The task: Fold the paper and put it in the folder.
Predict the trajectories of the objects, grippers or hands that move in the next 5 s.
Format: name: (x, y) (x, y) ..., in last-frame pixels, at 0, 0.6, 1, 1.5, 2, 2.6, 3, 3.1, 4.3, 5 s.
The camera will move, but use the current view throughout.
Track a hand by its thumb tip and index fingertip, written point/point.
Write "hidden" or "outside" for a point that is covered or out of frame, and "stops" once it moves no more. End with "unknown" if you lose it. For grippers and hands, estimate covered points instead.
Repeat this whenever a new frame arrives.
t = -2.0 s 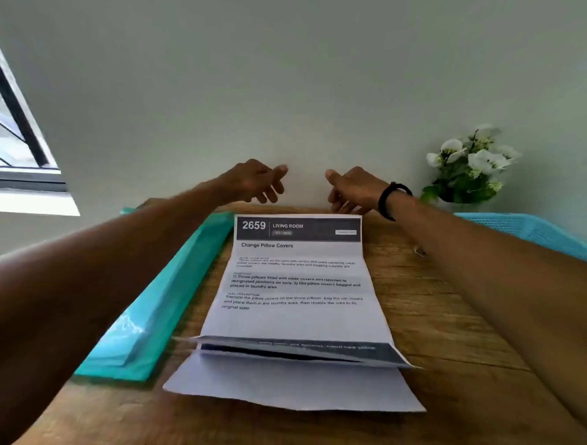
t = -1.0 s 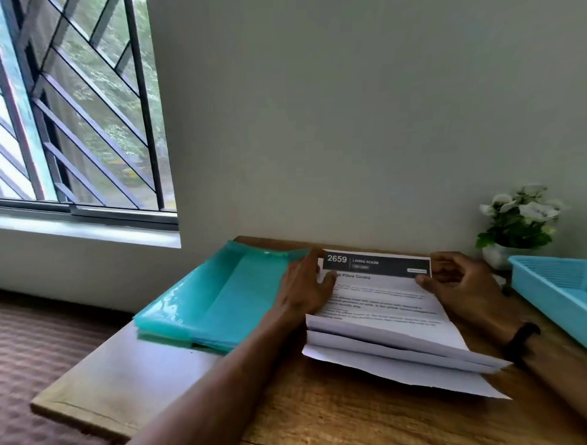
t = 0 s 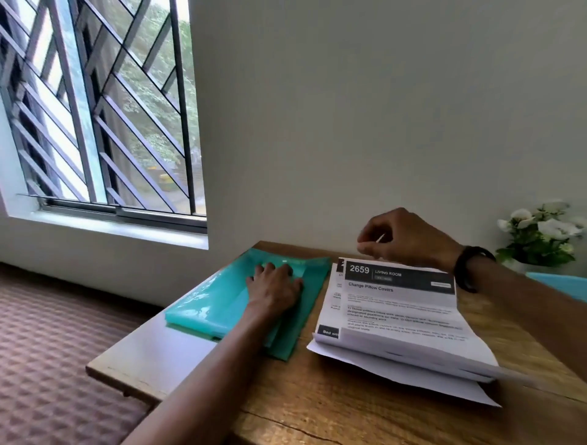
teal plastic folder: (252, 305) (259, 325) (262, 328) (259, 327) (239, 320) (224, 316) (241, 316) stops
white envelope with yellow flap: (257, 309) (257, 309) (257, 309) (259, 320) (278, 273) (286, 271) (284, 264) stops
left hand: (303, 279)/(292, 275) (296, 289)/(271, 255) (294, 289)/(269, 244) (288, 278)/(263, 240) (265, 302)/(254, 262) (259, 294)/(258, 264) (281, 250)/(278, 245) (287, 242)/(285, 243) (355, 258)/(357, 254) (347, 256)/(361, 250)
right hand: (358, 249)/(360, 246) (292, 294)/(293, 280) (295, 267)/(289, 258) (293, 266)/(294, 266) (309, 226)/(307, 226) (303, 231)/(309, 217) (383, 242)/(388, 223) (407, 262)/(411, 242) (461, 290)/(483, 261) (458, 297)/(459, 271)

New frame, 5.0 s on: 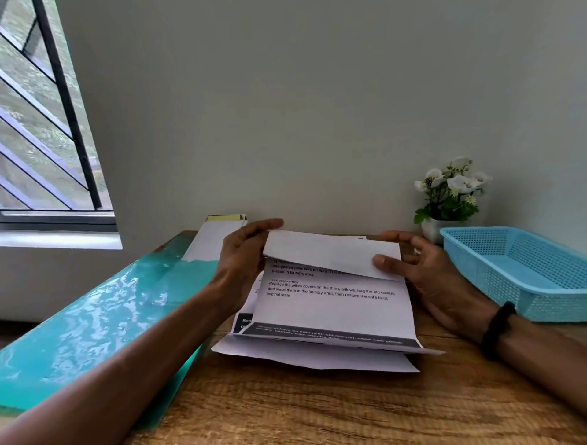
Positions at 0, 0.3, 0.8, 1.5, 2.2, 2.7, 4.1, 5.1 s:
printed sheet numbered 2659: (332, 289) (341, 280) (340, 275) (355, 283) (340, 246) (340, 253) (346, 270) (348, 286)
white envelope with yellow flap: (209, 252) (209, 252) (209, 252) (209, 252) (209, 252) (209, 252) (227, 233) (217, 253)
left hand: (269, 234)/(283, 225) (299, 251)/(299, 243) (287, 252)/(292, 241) (313, 271)/(312, 244) (288, 254)/(295, 243) (290, 244)/(291, 241) (234, 228)/(227, 218) (204, 234)/(194, 233)
right hand: (379, 260)/(382, 234) (387, 253)/(392, 233) (388, 259)/(386, 243) (397, 252)/(394, 239) (390, 253)/(384, 238) (403, 254)/(383, 252) (384, 272)/(384, 248) (386, 291)/(397, 262)

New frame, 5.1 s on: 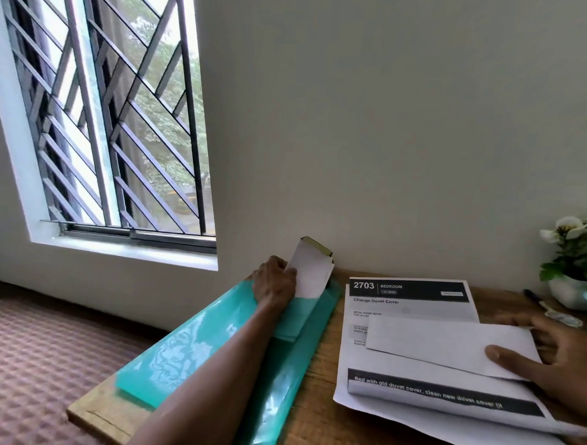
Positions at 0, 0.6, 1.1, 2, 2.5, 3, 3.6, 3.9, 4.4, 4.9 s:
printed sheet numbered 2659: (449, 345) (450, 346) (457, 326) (476, 293) (484, 297) (483, 339) (488, 350) (499, 348) (498, 358) (524, 360)
white envelope with yellow flap: (305, 286) (293, 263) (324, 248) (352, 331) (352, 331) (353, 337) (354, 338) (353, 335) (353, 338) (363, 342)
left hand: (295, 267)/(286, 265) (268, 223)/(268, 225) (327, 206)/(336, 210) (433, 270)/(437, 281) (461, 268)/(466, 288) (389, 370)/(399, 304) (397, 359)/(416, 301) (395, 360)/(414, 290) (402, 362)/(423, 304) (418, 363)/(437, 294)
right hand: (505, 361)/(517, 325) (499, 356)/(495, 322) (506, 335)/(514, 321) (505, 328)/(520, 289) (498, 340)/(492, 311) (518, 360)/(474, 337) (524, 371)/(482, 347) (526, 361)/(482, 337) (525, 366)/(469, 335) (525, 374)/(464, 339)

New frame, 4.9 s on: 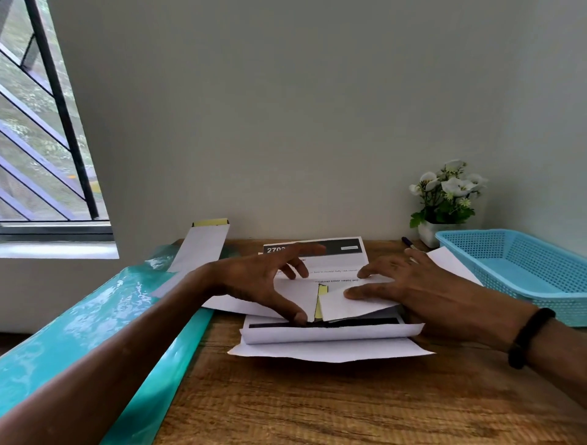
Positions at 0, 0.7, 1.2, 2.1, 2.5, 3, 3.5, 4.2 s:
printed sheet numbered 2659: (385, 292) (365, 261) (419, 278) (417, 298) (417, 309) (425, 321) (429, 316) (416, 316)
white envelope with yellow flap: (240, 301) (239, 300) (252, 286) (250, 278) (232, 266) (239, 286) (255, 279) (279, 278)
left hand: (304, 311)/(322, 248) (308, 313)/(328, 258) (308, 312)/(307, 251) (302, 228)/(279, 254) (311, 226)/(283, 249) (310, 233)/(294, 257) (314, 225)/(297, 251) (337, 236)/(331, 250)
right hand: (387, 303)/(342, 284) (389, 265)/(360, 239) (381, 254)/(388, 230) (379, 253)/(370, 261) (371, 268)/(366, 282) (373, 277)/(366, 265) (370, 280)/(354, 256) (394, 277)/(370, 242)

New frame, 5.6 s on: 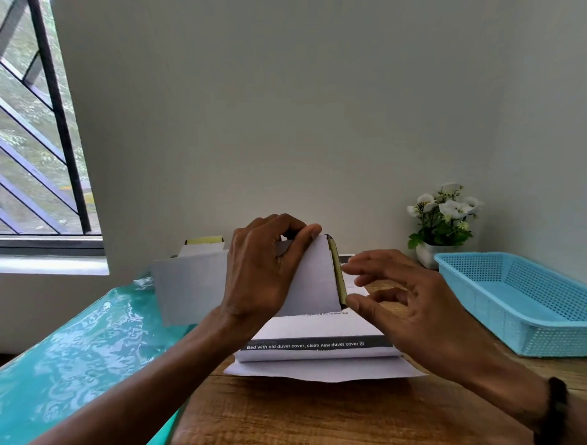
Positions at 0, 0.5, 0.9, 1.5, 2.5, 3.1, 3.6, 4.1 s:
white envelope with yellow flap: (252, 283) (256, 280) (261, 272) (285, 280) (324, 394) (354, 413) (324, 387) (334, 351)
left hand: (313, 225)/(307, 236) (315, 227)/(309, 234) (316, 226)/(308, 234) (352, 253)/(339, 237) (349, 297)/(346, 272) (367, 287)/(369, 293) (325, 277)/(332, 285) (288, 270)/(290, 270)
right hand: (349, 301)/(344, 268) (347, 307)/(342, 277) (345, 308)/(348, 262) (355, 294)/(346, 273) (377, 302)/(363, 292) (381, 281)/(374, 281) (359, 295)/(358, 274) (359, 345)/(345, 289)

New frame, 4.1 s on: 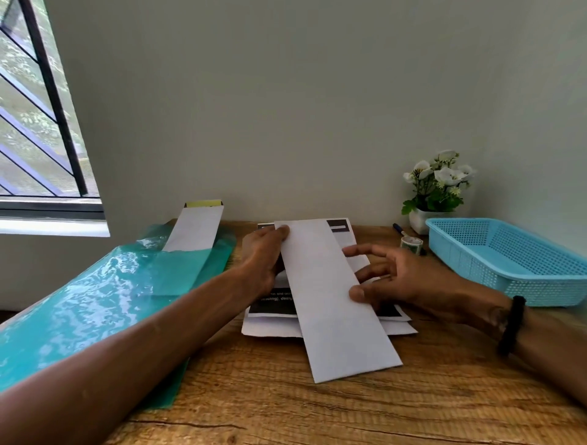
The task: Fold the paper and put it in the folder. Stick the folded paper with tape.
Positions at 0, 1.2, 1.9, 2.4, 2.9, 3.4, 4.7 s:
small tape roll: (411, 244) (407, 249) (363, 228) (354, 232) (357, 241) (364, 244) hidden
left hand: (287, 231)/(289, 231) (327, 247)/(321, 239) (352, 244)/(346, 221) (351, 238)/(346, 212) (341, 234)/(344, 232) (335, 229)/(339, 229) (352, 257)/(359, 232)
right hand: (352, 293)/(341, 246) (401, 254)/(405, 236) (370, 236)/(370, 231) (351, 255)/(366, 218) (352, 257)/(357, 221) (356, 255)/(363, 239) (347, 257)/(357, 228)

